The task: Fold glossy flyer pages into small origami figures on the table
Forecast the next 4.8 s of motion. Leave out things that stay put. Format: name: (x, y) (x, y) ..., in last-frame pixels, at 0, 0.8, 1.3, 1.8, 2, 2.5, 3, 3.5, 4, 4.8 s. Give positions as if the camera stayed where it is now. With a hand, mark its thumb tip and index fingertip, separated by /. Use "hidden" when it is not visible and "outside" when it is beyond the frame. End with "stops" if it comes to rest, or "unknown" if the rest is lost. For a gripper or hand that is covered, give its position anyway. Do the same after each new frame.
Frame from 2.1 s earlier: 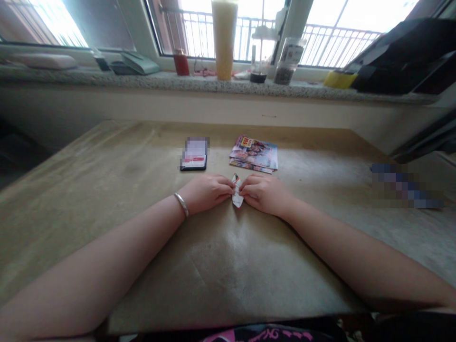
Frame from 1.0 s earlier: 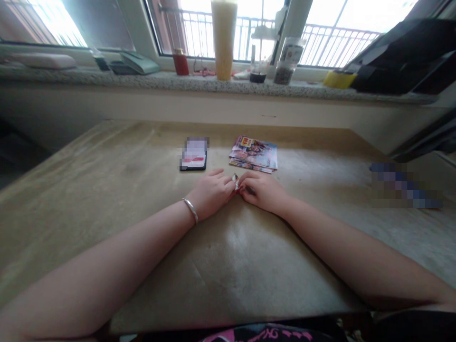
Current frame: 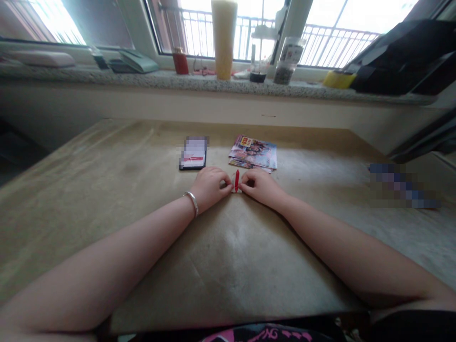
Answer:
left hand: (231, 186)/(228, 188) (231, 188)/(231, 189) (231, 189)/(232, 191) (237, 189)/(231, 189) (237, 189)/(232, 187) (232, 188)/(235, 185) (230, 188)/(230, 188) (233, 190)/(229, 190) (228, 183)/(232, 179) (229, 187)/(232, 186)
right hand: (241, 185)/(243, 189) (239, 185)/(242, 187) (237, 187)/(240, 185) (236, 189)/(240, 185) (235, 189)/(241, 185) (235, 193)/(238, 186) (243, 189)/(240, 187) (242, 188)/(240, 188) (242, 183)/(241, 184) (241, 189)/(243, 188)

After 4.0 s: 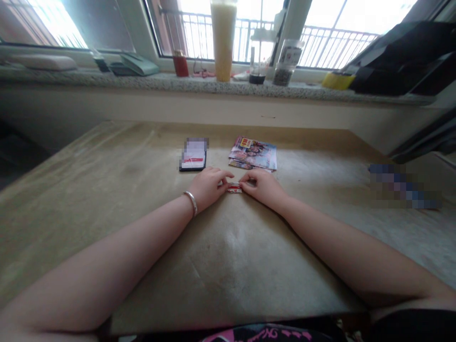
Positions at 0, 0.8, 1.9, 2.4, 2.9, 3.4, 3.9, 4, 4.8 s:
left hand: (228, 184)/(232, 180) (229, 188)/(232, 187) (232, 187)/(232, 187) (233, 196)/(234, 193) (233, 189)/(235, 190) (232, 191)/(233, 192) (231, 192)/(235, 192) (230, 193)/(236, 192) (235, 187)/(232, 186)
right hand: (242, 184)/(241, 185) (241, 190)/(242, 189) (240, 188)/(242, 191) (243, 187)/(244, 186) (241, 189)/(241, 189) (240, 190)/(239, 193) (239, 196)/(240, 193) (240, 194)/(240, 192) (237, 188)/(240, 187)

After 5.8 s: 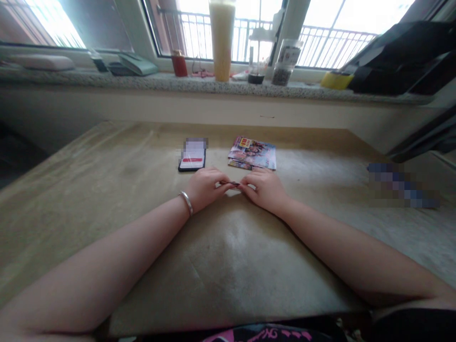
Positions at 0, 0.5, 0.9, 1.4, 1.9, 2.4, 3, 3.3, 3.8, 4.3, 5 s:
left hand: (233, 185)/(228, 186) (230, 182)/(231, 181) (232, 182)/(232, 183) (233, 184)/(233, 185) (225, 182)/(232, 183) (236, 185)/(238, 183) (234, 181)/(236, 179) (236, 181)/(236, 179) (234, 178)/(236, 177) (230, 174)/(234, 179) (239, 188)/(236, 186)
right hand: (239, 185)/(243, 188) (238, 187)/(237, 189) (240, 183)/(237, 183) (242, 185)/(241, 186) (245, 180)/(244, 181) (241, 181)/(241, 183) (238, 184)/(240, 188) (241, 183)/(243, 187) (241, 181)/(243, 181) (238, 183)/(237, 183) (236, 182)/(237, 181)

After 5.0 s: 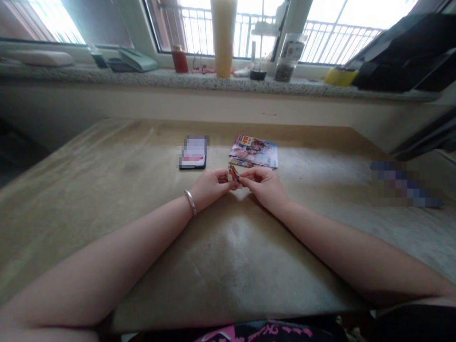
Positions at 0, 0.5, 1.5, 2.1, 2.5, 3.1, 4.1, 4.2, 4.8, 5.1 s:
small folded glossy flyer paper: (234, 177) (232, 176) (235, 176) (235, 174) (232, 184) (234, 187) (232, 191) (232, 191) (236, 187) (237, 185)
left hand: (240, 186)/(238, 184) (241, 186)/(237, 183) (234, 173)/(232, 181) (239, 182)/(237, 179) (234, 176)/(231, 179) (237, 184)/(236, 186) (240, 191)/(233, 185) stops
right hand: (237, 180)/(239, 179) (233, 183)/(237, 179) (235, 180)/(240, 183) (233, 184)/(239, 180) (232, 191)/(237, 183) (239, 180)/(237, 179) (237, 185)/(243, 180) (237, 186)/(243, 180) (243, 185)/(241, 179) (244, 184)/(242, 180)

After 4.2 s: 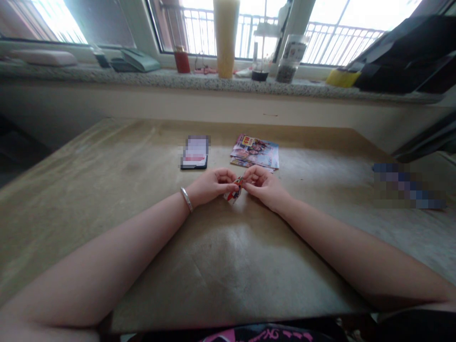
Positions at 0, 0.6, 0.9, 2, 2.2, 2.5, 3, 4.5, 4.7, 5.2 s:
small folded glossy flyer paper: (234, 191) (237, 187) (239, 185) (236, 181) (236, 180) (236, 179) (235, 178) (234, 176) (234, 176) (235, 180)
left hand: (242, 190)/(235, 185) (243, 191)/(241, 190) (244, 191)/(241, 190) (243, 185)/(239, 189) (242, 185)/(238, 188) (242, 183)/(236, 187) (242, 182)/(235, 187) (240, 181)/(238, 182) (239, 181)/(237, 181) (244, 177)/(239, 182)
right hand: (239, 186)/(245, 180) (245, 185)/(243, 179) (245, 185)/(244, 181) (246, 183)/(246, 186) (246, 183)/(246, 185) (246, 184)/(246, 187) (243, 183)/(245, 187) (239, 182)/(242, 185) (241, 183)/(242, 187) (235, 187)/(238, 187)

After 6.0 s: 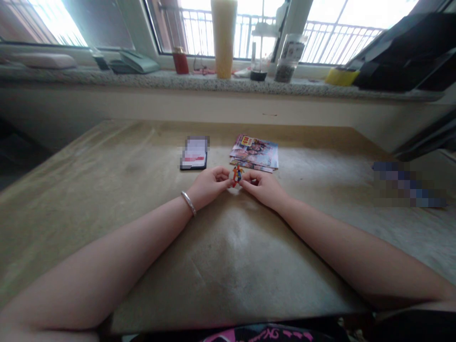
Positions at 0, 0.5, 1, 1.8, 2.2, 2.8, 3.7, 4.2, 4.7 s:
right hand: (239, 182)/(241, 186) (242, 179)/(243, 181) (244, 177)/(246, 179) (240, 178)/(248, 180) (239, 178)/(246, 181) (239, 179)/(244, 182) (240, 178)/(247, 178) (236, 180)/(241, 180) (241, 175)/(249, 181)

